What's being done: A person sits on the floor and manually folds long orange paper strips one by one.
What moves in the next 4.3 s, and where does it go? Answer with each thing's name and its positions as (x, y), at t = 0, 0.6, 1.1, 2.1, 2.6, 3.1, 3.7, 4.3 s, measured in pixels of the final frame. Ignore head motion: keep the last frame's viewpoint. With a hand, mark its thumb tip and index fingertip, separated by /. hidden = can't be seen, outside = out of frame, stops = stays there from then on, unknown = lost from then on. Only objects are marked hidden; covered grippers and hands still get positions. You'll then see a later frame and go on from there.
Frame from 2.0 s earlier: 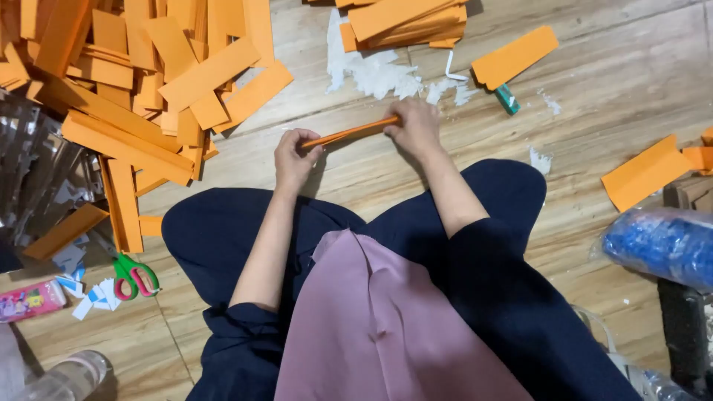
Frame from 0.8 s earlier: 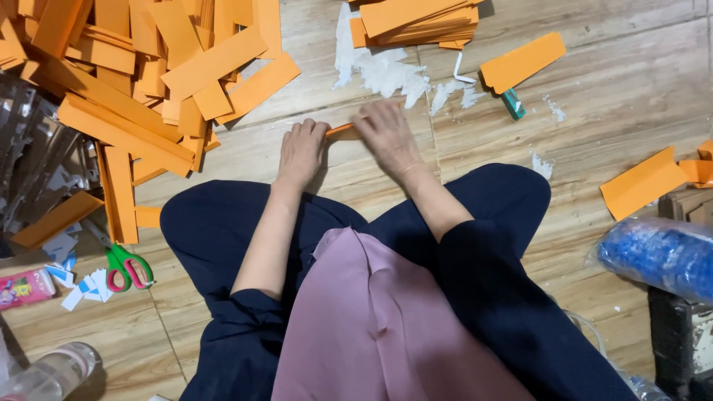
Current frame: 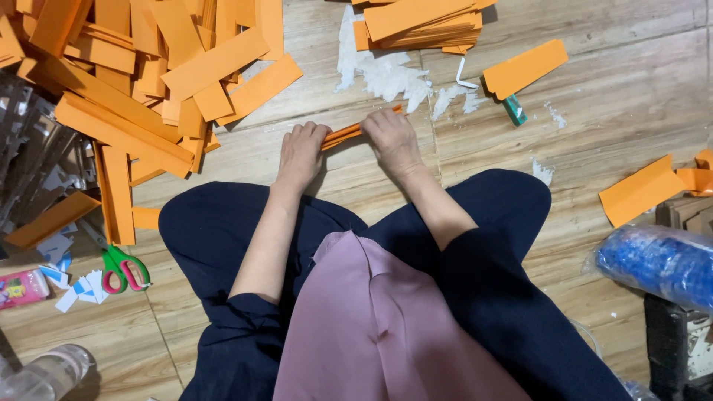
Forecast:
bunch of orange paper strips: (352, 130) (349, 134) (353, 137) (363, 119) (362, 116) (348, 137) (260, 98) (314, 132)
long orange paper strip: hidden (342, 127) (351, 127) (203, 83) (203, 83) (203, 83) (203, 83) (198, 92)
orange paper strip: (263, 88) (263, 88) (263, 88) (263, 88) (263, 88) (263, 88) (269, 80) outside
left hand: (324, 146)/(328, 136) (321, 147)/(324, 147) (322, 145)/(327, 146) (197, 125)/(148, 103) (337, 119)/(338, 111) (317, 135)/(316, 125) (228, 108)/(225, 101) (290, 129)/(294, 122)
right hand: (362, 128)/(367, 130) (362, 128)/(364, 123) (361, 134)/(363, 132) (377, 120)/(367, 120) (384, 122)/(390, 114) (369, 108)/(369, 84) (303, 80)/(311, 69) (223, 87)/(190, 45)

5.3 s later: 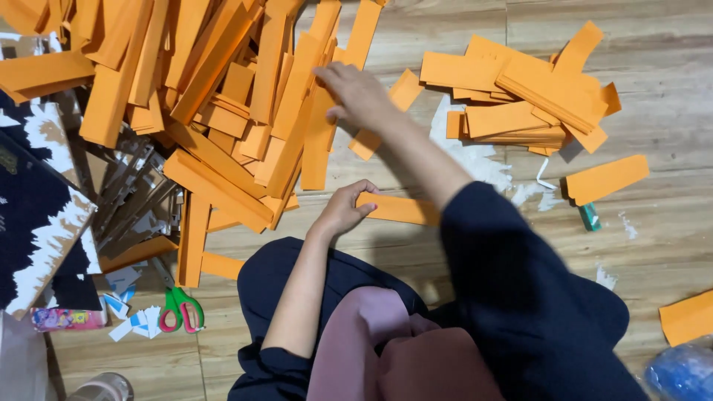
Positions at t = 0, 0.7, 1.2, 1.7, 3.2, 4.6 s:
bunch of orange paper strips: (399, 208) (406, 208) (402, 204) (410, 214) (424, 213) (423, 213)
orange paper strip: (387, 114) (383, 119) (511, 49) (566, 124) stops
orange paper strip: (317, 139) (603, 155) stops
left hand: (375, 205)/(376, 197) (378, 204)/(381, 197) (374, 201)/(378, 189) (383, 215)/(383, 213) (387, 225)/(384, 229) (410, 233)/(409, 227)
right hand: (326, 119)/(315, 70) (413, 81)/(396, 77) (538, 76)/(550, 32) (432, 209)/(437, 210) (418, 227)/(422, 231) (410, 221)/(417, 219)

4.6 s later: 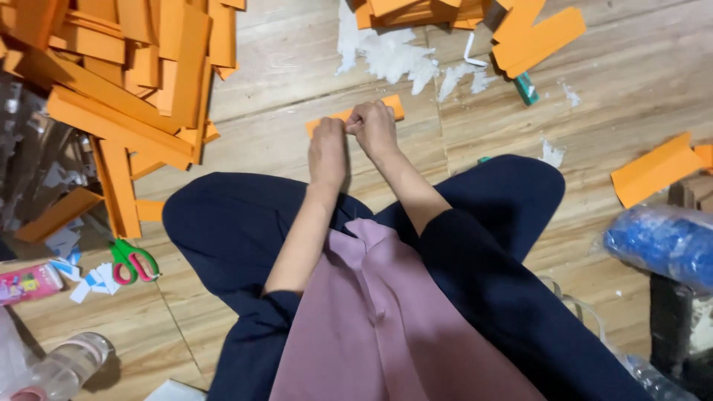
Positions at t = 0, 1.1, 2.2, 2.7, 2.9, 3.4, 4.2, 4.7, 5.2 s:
bunch of orange paper strips: (354, 117) (359, 114) (338, 115) (344, 104) (343, 101) (334, 103) stops
small green creasing tool: (526, 89) (526, 89) (526, 89) (526, 89) (526, 89) (472, 116) (356, 104) (336, 76) (344, 93)
left hand: (342, 139)/(341, 132) (368, 121)/(360, 123) (340, 119)/(339, 120) (355, 129)/(352, 92) (354, 127)/(350, 86) (345, 131)/(339, 88) (341, 138)/(325, 78) (339, 141)/(320, 72) (338, 145)/(319, 75)
right hand: (346, 130)/(351, 127) (385, 115)/(389, 113) (372, 126)/(371, 124) (369, 139)/(376, 136) (555, 86)/(552, 87) (477, 129)/(479, 112) (353, 114)/(353, 100) (340, 80)/(342, 78) (349, 91)/(348, 94)

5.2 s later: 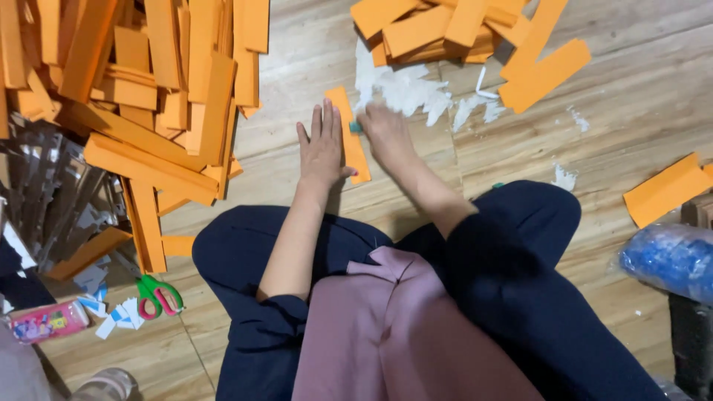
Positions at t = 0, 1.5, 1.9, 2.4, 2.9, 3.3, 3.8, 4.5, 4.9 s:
bunch of orange paper strips: (349, 135) (341, 117) (341, 117) (339, 123) (311, 158) hidden hidden hidden hidden
bunch of orange paper strips: hidden hidden hidden hidden (413, 30) (413, 30) (409, 34) (417, 32) (438, 41)
small green creasing tool: (361, 127) (338, 83) (340, 92) (382, 174) (449, 136) hidden hidden (474, 138) (474, 138)
left hand: (355, 175)/(336, 110) (350, 165)/(330, 102) (349, 164)/(327, 100) (350, 173)/(340, 103) (304, 167)/(298, 165) (33, 105)/outside (334, 95)/(330, 87) (388, 59)/(385, 61) (383, 36)/(395, 32)
right hand: (365, 124)/(364, 127) (349, 83)/(346, 82) (356, 88)/(348, 85) (387, 171)/(382, 169) (446, 149)/(455, 130) (476, 121)/(481, 102) (429, 33)/(424, 27) (437, 55)/(440, 22) (456, 53)/(487, 0)

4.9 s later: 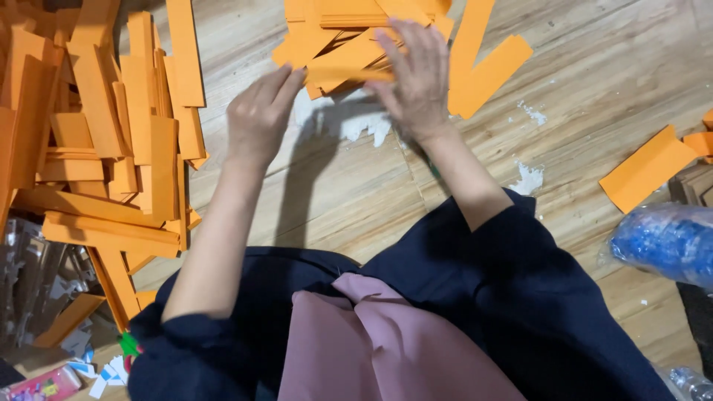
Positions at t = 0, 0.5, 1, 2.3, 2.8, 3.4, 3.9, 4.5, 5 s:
bunch of orange paper strips: (348, 74) (294, 184) (309, 178) (283, 177) (314, 172) (308, 173) (302, 175) (314, 187) (318, 180)
left hand: (294, 78)/(301, 74) (271, 195)/(267, 186) (283, 193)/(283, 188) (289, 213)/(295, 192) (283, 195)/(288, 188) (271, 193)/(267, 186) (279, 195)/(276, 185) (290, 203)/(291, 198) (292, 197)/(287, 203)
right hand: (363, 84)/(380, 29) (323, 190)/(299, 161) (341, 166)/(338, 164) (292, 252)/(300, 247) (338, 166)/(337, 162) (349, 167)/(350, 160) (326, 189)/(321, 160) (312, 189)/(317, 185) (309, 193)/(321, 192)

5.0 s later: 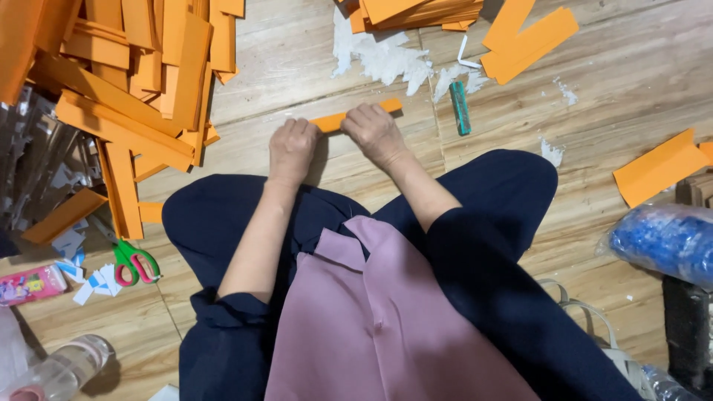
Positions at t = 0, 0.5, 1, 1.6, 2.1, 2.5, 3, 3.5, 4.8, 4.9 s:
bunch of orange paper strips: (348, 117) (345, 124) (345, 122) (343, 123) (360, 118) (357, 120) (355, 121) (359, 121) (326, 93) (324, 102)
left hand: (318, 131)/(312, 135) (322, 138)/(317, 141) (318, 135)/(315, 136) (313, 140)/(301, 124) (347, 132)/(340, 132) (346, 132)/(339, 132) (362, 126)/(358, 127) (362, 131)/(358, 129) (324, 106)/(332, 75) (323, 109)/(320, 66)
right hand: (339, 125)/(350, 128) (340, 132)/(345, 134) (346, 129)/(347, 130) (345, 128)/(350, 126) (369, 131)/(375, 121) (369, 127)/(374, 125) (371, 125)/(373, 121) (386, 121)/(390, 115) (347, 134)/(355, 137) (336, 138)/(339, 146)

